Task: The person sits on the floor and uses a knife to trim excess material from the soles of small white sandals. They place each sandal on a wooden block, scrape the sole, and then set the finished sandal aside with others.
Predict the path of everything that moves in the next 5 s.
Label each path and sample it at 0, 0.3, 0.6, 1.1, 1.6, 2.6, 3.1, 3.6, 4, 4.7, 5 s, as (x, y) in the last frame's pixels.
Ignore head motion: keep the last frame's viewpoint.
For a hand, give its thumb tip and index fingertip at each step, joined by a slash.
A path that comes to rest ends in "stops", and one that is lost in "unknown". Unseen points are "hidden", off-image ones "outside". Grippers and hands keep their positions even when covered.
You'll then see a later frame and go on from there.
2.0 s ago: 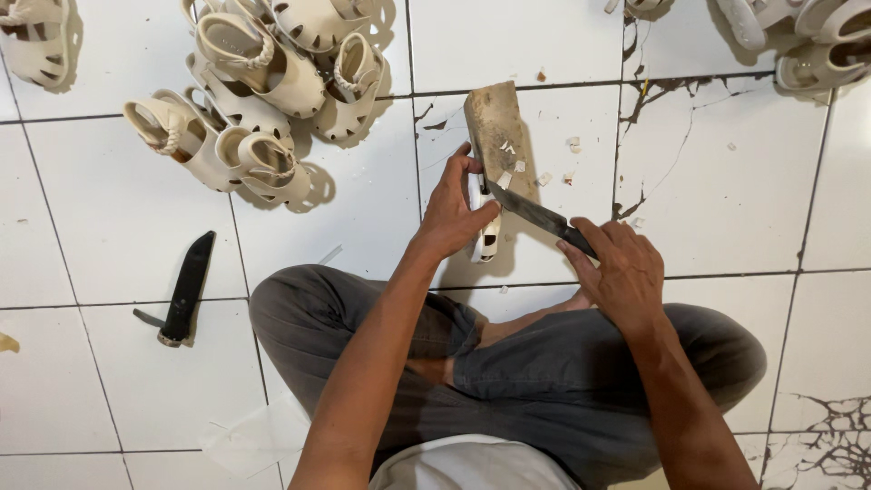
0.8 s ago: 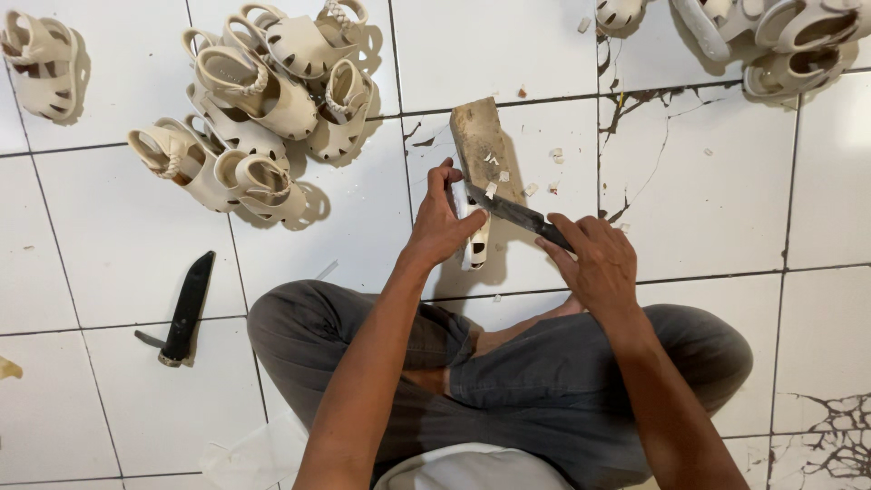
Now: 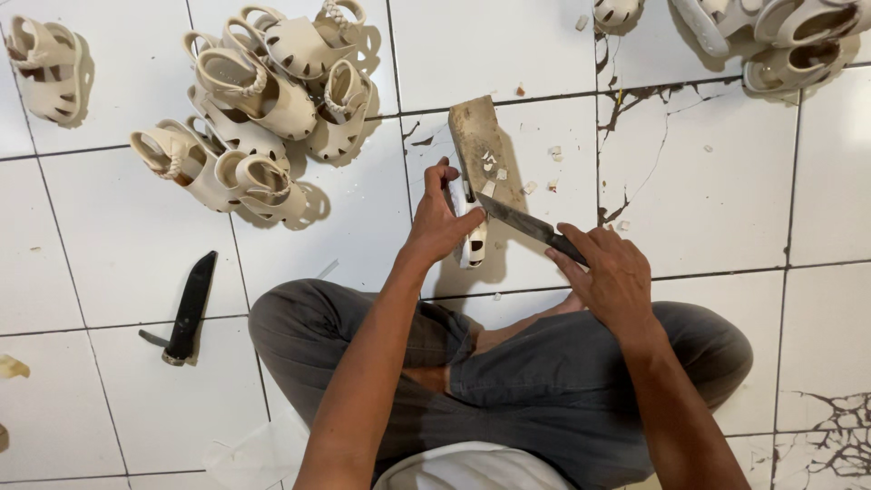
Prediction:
knife with black handle: (539, 230) (531, 222) (531, 221) (529, 216) (527, 205) (546, 211) (566, 223) (569, 227) (618, 193) (740, 60) (691, 78)
wooden block: (480, 148) (480, 148) (480, 148) (480, 148) (480, 148) (480, 148) (480, 148) (480, 148) (480, 148) (500, 142) (470, 156)
small white sandal: (470, 223) (470, 223) (470, 222) (470, 223) (470, 218) (474, 217) (434, 263) (330, 216) (227, 149) (196, 120) (196, 120)
small white sandal: hidden hidden hidden hidden hidden hidden (804, 19) (804, 19) (804, 19) (834, 10) (619, 184)
left hand: (483, 214)/(451, 170) (483, 214)/(452, 172) (483, 215)/(452, 171) (482, 213)/(451, 171) (486, 207)/(448, 171) (488, 202)/(439, 171) (432, 258)/(412, 205) (309, 207)/(306, 176) (281, 170)/(236, 134) (526, 181)/(485, 113) (491, 198)/(458, 130)
right hand: (550, 255)/(564, 229) (544, 247)/(556, 220) (540, 245)/(554, 218) (539, 241)/(553, 215) (539, 219)/(545, 216) (566, 232)/(573, 224) (582, 255)/(583, 246) (577, 253)/(588, 246) (611, 232)/(625, 230) (752, 84)/(765, 75) (670, 114)/(693, 102)

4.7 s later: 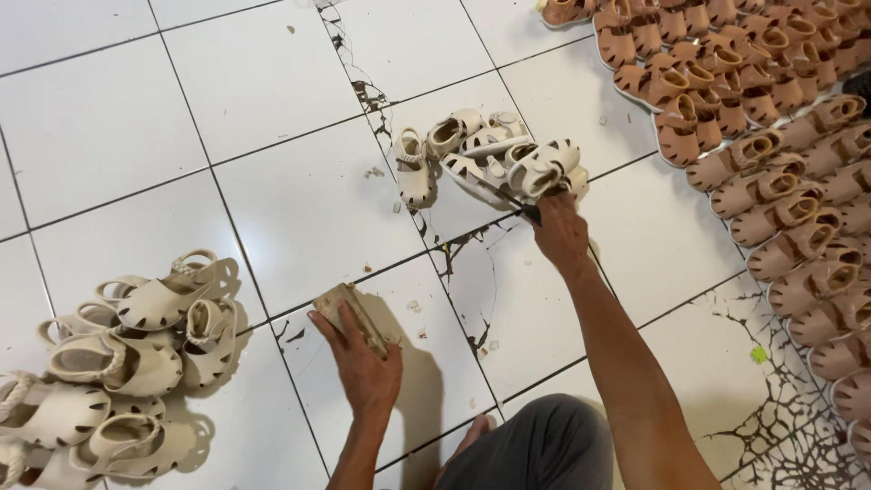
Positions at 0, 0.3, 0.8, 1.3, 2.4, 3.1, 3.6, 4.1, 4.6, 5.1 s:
knife with black handle: (514, 203) (487, 225) (479, 214) (496, 208) (466, 137) (475, 168) (462, 346) (430, 417) (407, 410) (427, 377)
wooden block: (354, 323) (331, 344) (334, 344) (333, 343) (334, 342) (334, 341) (340, 333) stops
small white sandal: (414, 169) (414, 169) (414, 169) (414, 169) (414, 169) (471, 248) (410, 423) outside outside (384, 437)
small white sandal: (543, 169) (468, 319) (455, 329) stops
small white sandal: (453, 132) (453, 132) (453, 132) (453, 132) (453, 132) (464, 223) (467, 239) (470, 256) stops
small white sandal: (495, 137) (495, 137) (495, 137) (495, 137) (487, 220) (492, 219) stops
small white sandal: (524, 154) (524, 154) (524, 154) (524, 154) (514, 263) stops
small white sandal: (569, 182) (569, 182) (569, 182) (544, 172) (491, 303) stops
small white sandal: (479, 178) (467, 193) (438, 264) stops
left hand: (392, 343)/(335, 302) (366, 369)/(314, 325) (365, 369)/(318, 322) (364, 368)/(317, 323) (365, 369)/(318, 324) (367, 367)/(323, 321) (422, 462)/(372, 380) (327, 487)/(388, 461) (319, 458)/(369, 437) (400, 468)/(388, 457)
right hand: (530, 215)/(535, 208) (485, 252)/(497, 238) (495, 236)/(504, 221) (531, 208)/(526, 193) (456, 183)/(478, 174) (476, 199)/(507, 192) (438, 407)/(453, 401) outside/(436, 485) outside/(417, 483) (399, 453)/(428, 438)

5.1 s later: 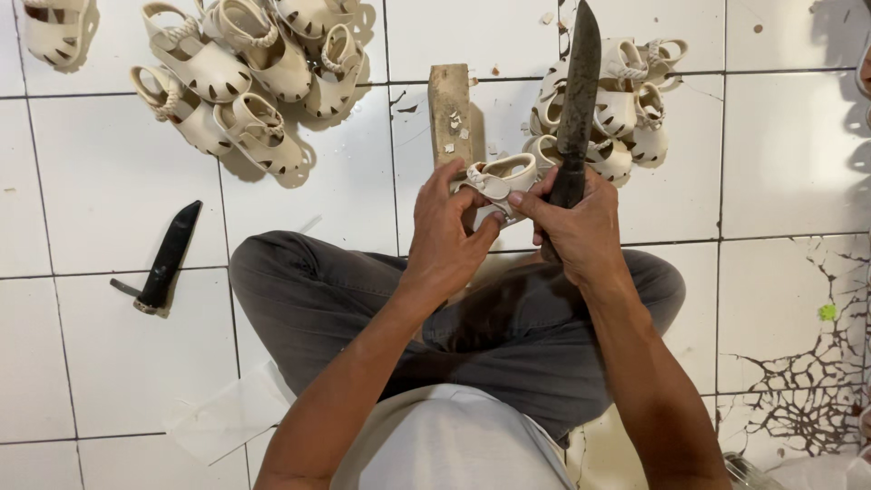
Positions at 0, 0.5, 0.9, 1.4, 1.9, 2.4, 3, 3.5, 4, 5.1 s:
knife with black handle: (574, 129) (562, 136) (520, 187) (497, 183) (501, 175) (506, 150) (490, 176) (490, 178) (492, 182) (497, 180)
small white sandal: (495, 188) (494, 190) (481, 218) (448, 229) (461, 214) (469, 186) (467, 181) stops
left hand: (499, 219)/(485, 212) (494, 217)/(484, 216) (471, 210)/(468, 211) (440, 221)/(439, 224) (455, 197)/(453, 200) (459, 162)/(452, 157) (460, 160)/(433, 141) stops
right hand: (514, 195)/(544, 193) (510, 199)/(537, 193) (497, 238)/(505, 195) (501, 212)/(514, 218) (486, 216)/(487, 195) (478, 181)/(493, 176) (502, 192)/(511, 187) (500, 192)/(508, 189) (500, 198)/(511, 188) (507, 200)/(518, 184)

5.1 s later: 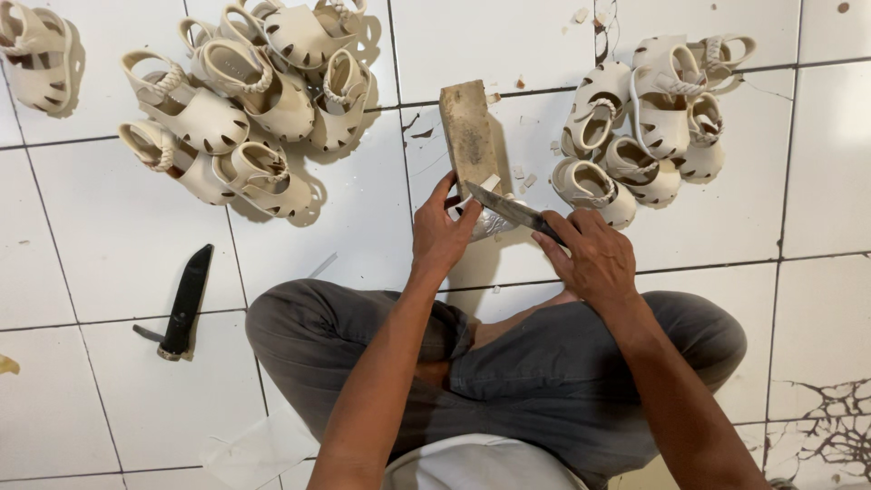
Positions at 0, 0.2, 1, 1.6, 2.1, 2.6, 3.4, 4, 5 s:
right hand: (537, 239)/(549, 220) (535, 237)/(548, 217) (537, 235)/(550, 211) (543, 236)/(554, 209) (544, 236)/(556, 207) (541, 234)/(552, 205) (537, 230)/(549, 203) (527, 224)/(538, 196) (535, 231)/(549, 203)

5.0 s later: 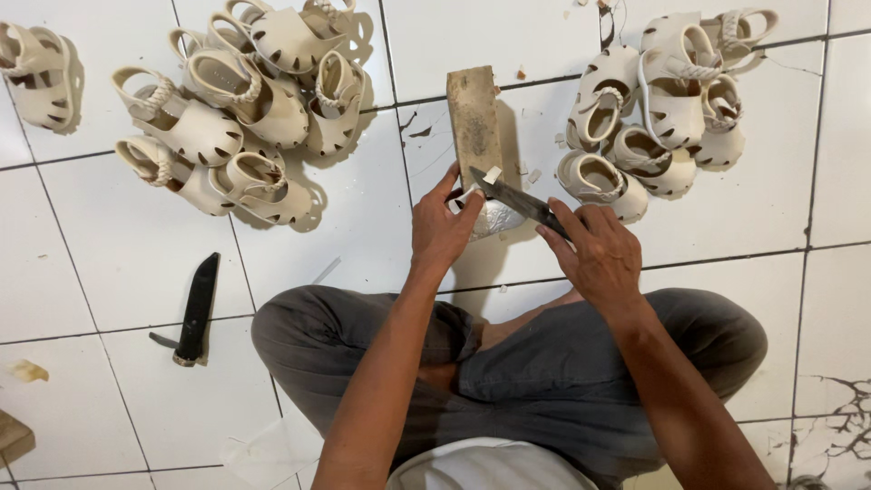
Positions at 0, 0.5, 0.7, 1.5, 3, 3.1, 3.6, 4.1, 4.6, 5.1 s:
knife with black handle: (531, 207) (523, 199) (522, 196) (548, 197) (546, 255) (545, 246) (646, 171) (592, 153) (637, 204) (620, 209)
small white sandal: (490, 214) (491, 213) (490, 213) (497, 212) (477, 302) (469, 294) (174, 119) (174, 132) stops
small white sandal: (602, 185) (602, 185) (602, 185) (602, 185) (602, 185) (602, 185) (602, 185) (584, 183) (523, 254) (523, 266)
left hand: (479, 198)/(461, 163) (481, 195)/(460, 161) (480, 194)/(458, 160) (485, 182)/(465, 163) (493, 336)/(462, 271) (492, 345)/(446, 266) (263, 151)/(170, 105) (357, 228)/(335, 201) (504, 273)/(512, 239) (514, 317)/(488, 258)
right hand: (540, 230)/(553, 202) (536, 224)/(548, 192) (535, 221)/(546, 190) (566, 219)/(571, 199) (516, 288)/(514, 277) (514, 276)/(509, 273) (609, 220)/(624, 229) (597, 189)/(618, 176) (572, 264)/(597, 267) (547, 274)/(580, 275)

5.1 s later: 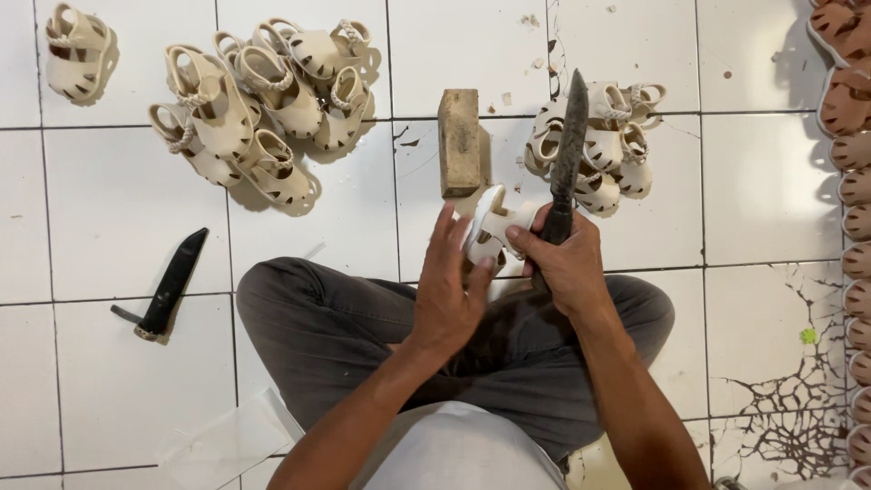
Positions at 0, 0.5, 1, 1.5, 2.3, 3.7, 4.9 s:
knife with black handle: (565, 177) (562, 185) (557, 184) (517, 187) (491, 170) (501, 204) (495, 193)
small white sandal: (493, 231) (500, 229) (499, 229) (439, 231) (450, 198) (441, 197) (442, 198)
left hand: (486, 258)/(467, 214) (491, 250)/(482, 245) (488, 244)/(481, 242) (430, 226)/(428, 225) (457, 177)/(453, 174) (457, 184)/(433, 145) (456, 190)/(427, 146)
right hand: (512, 230)/(537, 231) (506, 235)/(529, 235) (504, 233)/(525, 233) (479, 215)/(490, 214) (477, 198)/(491, 194) (512, 223)/(526, 211) (507, 215)/(520, 198)

